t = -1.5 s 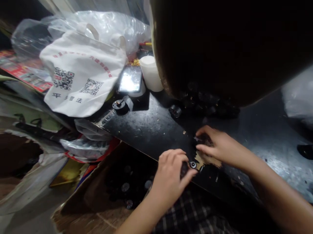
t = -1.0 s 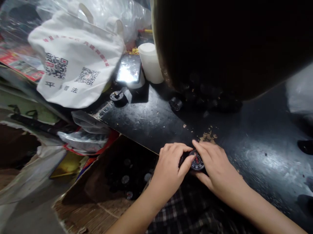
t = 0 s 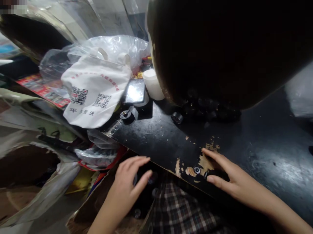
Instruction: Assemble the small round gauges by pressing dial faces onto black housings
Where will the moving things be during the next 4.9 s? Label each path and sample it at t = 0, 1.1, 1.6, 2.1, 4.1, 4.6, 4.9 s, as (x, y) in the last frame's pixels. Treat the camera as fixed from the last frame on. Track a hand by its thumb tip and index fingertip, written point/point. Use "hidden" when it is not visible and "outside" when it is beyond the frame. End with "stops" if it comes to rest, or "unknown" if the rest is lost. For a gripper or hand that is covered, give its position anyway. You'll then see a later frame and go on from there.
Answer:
round black gauge: (218, 173) (200, 173) (200, 172) (200, 170) hidden hidden hidden
left hand: (151, 170)/(153, 159) (195, 160)/(196, 164) (195, 160)/(195, 164) (195, 160)/(195, 164) (180, 82)/(177, 78) (179, 81)/(172, 76) (183, 79)/(183, 75)
right hand: (206, 174)/(202, 148) (199, 182)/(195, 154) unknown

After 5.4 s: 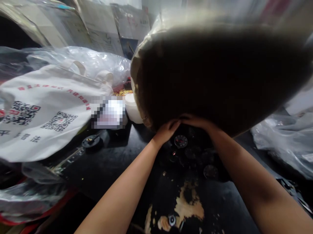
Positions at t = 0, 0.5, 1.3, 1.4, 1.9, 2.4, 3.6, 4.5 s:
round black gauge: hidden hidden (203, 210) (199, 227) (171, 212) hidden hidden hidden
round black gauge: hidden hidden (220, 218) outside (187, 221) (179, 228) outside hidden
round black gauge: hidden hidden (207, 179) (207, 179) (207, 179) (207, 179) (227, 208) (177, 231)
bunch of round black gauges: (190, 151) (192, 162) (183, 161) stops
left hand: (179, 122)/(182, 120) (167, 132)/(171, 131) (199, 216)/(200, 200) (195, 228)/(193, 208) (166, 206)/(173, 199) (172, 215)/(172, 217) (170, 229)/(166, 221) (170, 229)/(171, 221)
right hand: (179, 120)/(178, 118) (210, 134)/(205, 128) (224, 214)/(218, 191) outside/(204, 209) (185, 233)/(183, 201) outside/(176, 199) (213, 207)/(214, 184) outside/(175, 199)

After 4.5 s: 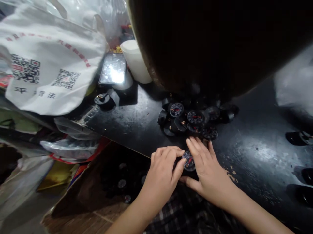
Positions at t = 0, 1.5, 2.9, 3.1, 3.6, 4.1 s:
round black gauge: hidden hidden (196, 145) (199, 151) (197, 152) (188, 162)
left hand: (183, 159)/(184, 154) (186, 150)/(186, 151) (186, 157)/(186, 146) (175, 154)/(179, 147) (180, 151)/(182, 147) (185, 157)/(184, 154)
right hand: (184, 172)/(187, 140) (192, 169)/(186, 144) (197, 156)/(196, 145) (195, 158)/(194, 139) (194, 162)/(194, 143) (181, 170)/(185, 140)

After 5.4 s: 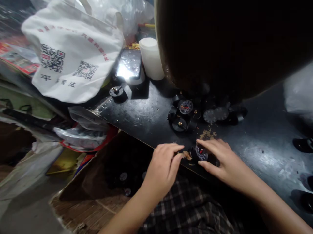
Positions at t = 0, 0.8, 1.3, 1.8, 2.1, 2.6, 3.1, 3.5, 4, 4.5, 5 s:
round black gauge: (201, 151) (196, 156) (197, 155) (183, 154) hidden hidden hidden hidden hidden hidden hidden
round black gauge: hidden hidden hidden (209, 147) (198, 154) (196, 156) (195, 155) (136, 163) hidden hidden hidden
round black gauge: hidden hidden hidden hidden hidden hidden hidden (205, 134) (197, 155) (197, 156) (195, 156)
left hand: (177, 155)/(182, 149) (191, 149)/(192, 149) (192, 157)/(198, 151) (187, 153)/(190, 144) (189, 153)/(189, 149) (190, 153)/(190, 149) (190, 153)/(192, 147) (147, 163)/(149, 155) (192, 145)/(191, 141) (192, 146)/(191, 148) (189, 147)/(191, 148)
right hand: (202, 159)/(197, 141) (191, 167)/(194, 136) (202, 132)/(192, 122) (203, 154)/(201, 138) (196, 160)/(197, 143) (188, 169)/(193, 136) (189, 168)/(192, 136) (208, 130)/(200, 124) (197, 161)/(196, 142) (197, 163)/(192, 140) (190, 165)/(193, 137)

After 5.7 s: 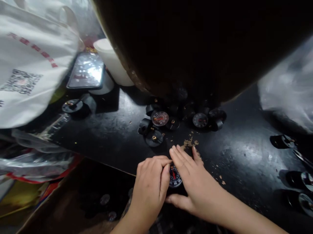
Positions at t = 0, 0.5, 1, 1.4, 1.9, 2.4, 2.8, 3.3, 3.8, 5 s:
round black gauge: (175, 175) (161, 171) hidden hidden hidden hidden hidden hidden hidden hidden
round black gauge: (200, 120) (184, 158) (182, 170) (177, 173) (176, 174) (176, 174) (178, 184) (159, 198) (93, 201) hidden
round black gauge: (155, 138) (155, 138) (155, 138) (155, 138) (155, 138) (155, 138) (155, 138) (155, 138) (153, 143) (176, 186)
left hand: (165, 166)/(172, 162) (173, 166)/(170, 155) (160, 172)/(163, 164) (169, 173)/(170, 167) (169, 172)/(170, 166) (169, 170)/(171, 165) (167, 208)/(164, 173) (149, 200)/(156, 177) (107, 191)/(111, 178) (166, 190)/(162, 178)
right hand: (170, 187)/(171, 150) (189, 154)/(178, 145) (182, 179)/(177, 155) (171, 190)/(172, 151) (172, 187)/(172, 151) (174, 181)/(172, 152) (188, 180)/(164, 182) (172, 169)/(157, 187) (152, 156)/(152, 138) (193, 191)/(184, 192)

